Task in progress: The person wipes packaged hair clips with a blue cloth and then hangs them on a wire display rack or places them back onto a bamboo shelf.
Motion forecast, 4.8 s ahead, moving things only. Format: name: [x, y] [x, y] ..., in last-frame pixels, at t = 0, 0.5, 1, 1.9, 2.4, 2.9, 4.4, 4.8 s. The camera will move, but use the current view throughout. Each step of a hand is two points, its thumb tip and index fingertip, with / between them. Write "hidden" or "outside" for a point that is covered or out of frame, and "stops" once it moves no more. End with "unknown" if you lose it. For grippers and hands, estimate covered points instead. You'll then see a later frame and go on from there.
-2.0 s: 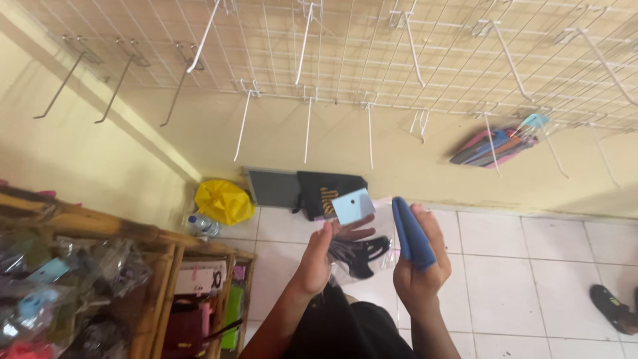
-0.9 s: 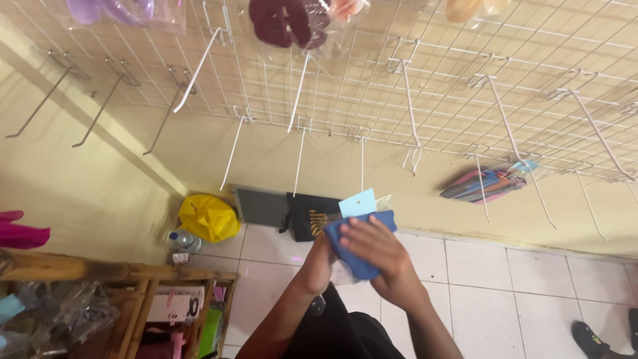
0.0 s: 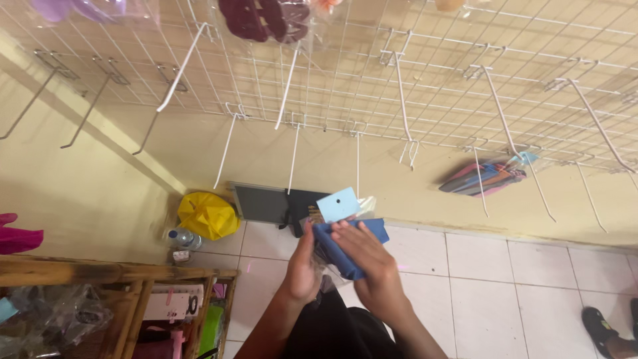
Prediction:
blue cloth: [349, 246] [344, 269] [352, 244] [366, 260] [382, 246] [372, 230] [427, 251] [354, 267]
packaged black hair clip with blue tag: [337, 217] [325, 225] [337, 211] [345, 228] [332, 205] [341, 228] [334, 225] [343, 215]
left hand: [304, 223]/[345, 219] [285, 214]/[340, 211] [305, 209]/[342, 208] [278, 221]/[331, 194] [287, 218]/[309, 190] [327, 249]/[352, 239] [288, 225]/[314, 209] [303, 223]/[332, 209]
right hand: [363, 268]/[334, 235] [349, 284]/[321, 272] [361, 257]/[339, 232] [370, 275]/[367, 266] [396, 247]/[395, 225] [357, 242]/[360, 221] [427, 258]/[432, 238] [355, 283]/[338, 269]

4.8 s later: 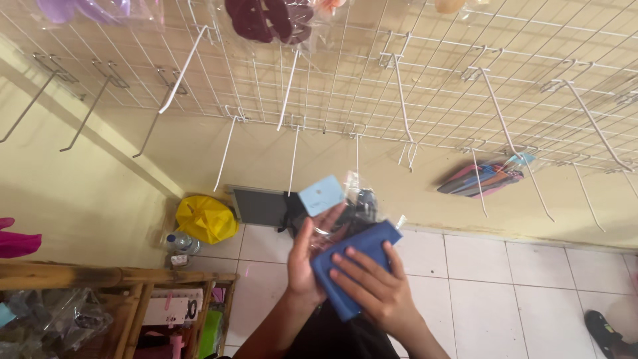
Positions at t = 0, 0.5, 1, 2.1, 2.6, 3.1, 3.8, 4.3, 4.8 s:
blue cloth: [354, 267] [381, 295] [401, 287] [449, 215] [382, 239] [405, 239] [368, 238] [363, 293] [374, 274]
packaged black hair clip with blue tag: [344, 214] [354, 239] [356, 249] [349, 241] [351, 255] [365, 261] [342, 270] [345, 239] [338, 257]
left hand: [304, 222]/[333, 208] [306, 215]/[337, 204] [287, 220]/[325, 208] [318, 220]/[335, 201] [320, 233]/[337, 210] [331, 228]/[352, 217] [336, 222]/[357, 213] [307, 221]/[324, 201] [306, 229]/[342, 241]
right hand: [355, 283]/[338, 268] [402, 297]/[381, 282] [412, 284]/[394, 273] [438, 228]/[435, 209] [390, 250]/[382, 227] [402, 251]/[397, 232] [370, 265]/[353, 234] [363, 301]/[354, 284] [378, 299]/[378, 292]

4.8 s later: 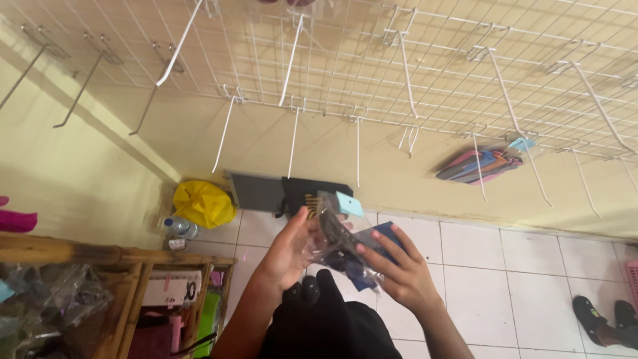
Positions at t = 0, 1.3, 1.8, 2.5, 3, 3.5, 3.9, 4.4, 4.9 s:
blue cloth: [374, 253] [352, 263] [406, 248] [450, 239] [427, 221] [400, 258] [374, 270] [384, 241] [337, 257]
packaged black hair clip with blue tag: [337, 237] [366, 222] [351, 240] [403, 224] [385, 206] [362, 227] [334, 274] [335, 244] [346, 209]
left hand: [303, 211]/[341, 222] [330, 229]/[361, 233] [326, 218]/[355, 221] [354, 246]/[354, 238] [374, 247]/[359, 190] [351, 274]/[358, 268] [325, 270]/[365, 249] [309, 212]/[337, 213] [302, 192]/[343, 187]
right hand: [378, 277]/[378, 271] [356, 288]/[336, 267] [422, 256]/[404, 239] [484, 232]/[453, 207] [456, 217]/[434, 194] [425, 260]/[400, 226] [386, 255]/[364, 256] [402, 237]/[404, 206] [339, 294]/[321, 261]

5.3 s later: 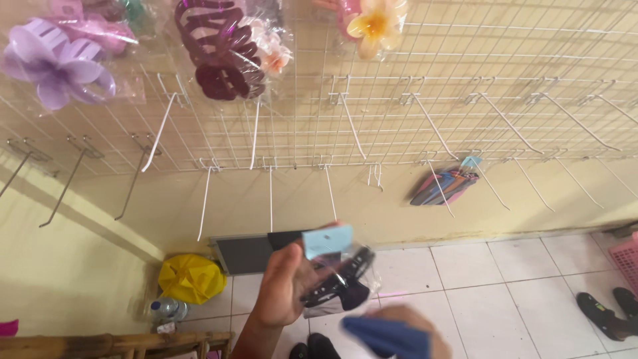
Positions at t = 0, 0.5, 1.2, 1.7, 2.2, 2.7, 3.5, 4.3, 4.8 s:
blue cloth: [389, 336] [418, 286] [438, 70] outside outside outside outside [313, 260] outside
packaged black hair clip with blue tag: [337, 276] [388, 262] [398, 58] outside outside outside outside hidden hidden
left hand: [293, 242]/[333, 230] [373, 240]/[413, 244] [410, 17]/[410, 14] outside outside outside outside [302, 277]/[272, 271] outside
right hand: [369, 313]/[371, 308] [424, 282]/[424, 264] [447, 55]/[437, 26] outside outside outside outside [315, 262]/[300, 253] [237, 351]/[237, 354]

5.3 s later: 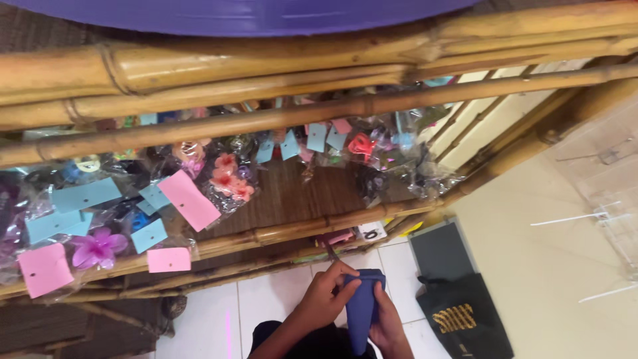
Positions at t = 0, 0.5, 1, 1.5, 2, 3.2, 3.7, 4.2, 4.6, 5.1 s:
blue cloth: [362, 304] [379, 217] [369, 206] [408, 287] outside [339, 264] [297, 204] [261, 193] [283, 223] [376, 285]
dark hair clip in clear bag: [371, 184] [371, 184] [363, 177] [397, 231] [508, 326] [312, 220] [291, 190] stops
packaged coral flower hair clip with pink tag: [221, 183] [221, 183] [221, 183] [221, 183] [221, 183] [221, 183] [221, 183] [221, 183] [241, 206] [337, 253]
left hand: [358, 284]/[355, 274] [360, 215]/[357, 204] [355, 188]/[350, 174] [378, 236]/[374, 223] [523, 348]/[527, 308] [310, 228]/[292, 210] [244, 210]/[236, 206] [208, 210]/[211, 206] [198, 237]/[198, 221] [281, 252]/[293, 235]
right hand: [379, 285]/[360, 285] [385, 214]/[386, 201] [380, 198]/[373, 194] [421, 278]/[419, 249] outside [344, 250]/[336, 244] [300, 199]/[309, 175] [260, 189]/[262, 180] [292, 211]/[282, 204] [402, 285]/[386, 268]

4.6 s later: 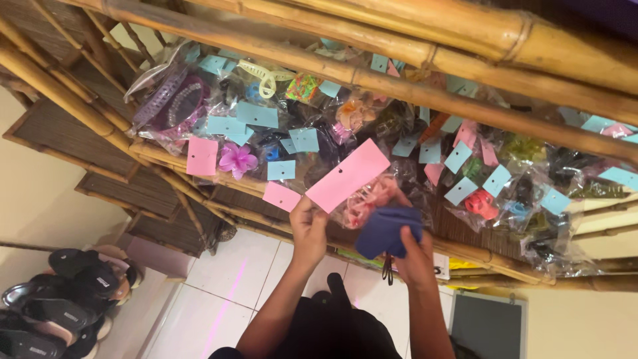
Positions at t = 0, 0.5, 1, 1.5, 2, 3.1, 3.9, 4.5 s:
blue cloth: [389, 231] [455, 346] outside outside outside outside outside outside
packaged coral flower hair clip with pink tag: [364, 197] [441, 296] outside outside outside outside outside outside
left hand: [323, 207]/[329, 193] [405, 270]/[419, 259] outside/[535, 358] outside outside outside outside outside
right hand: [404, 226]/[395, 214] outside/[475, 337] outside outside outside outside outside outside

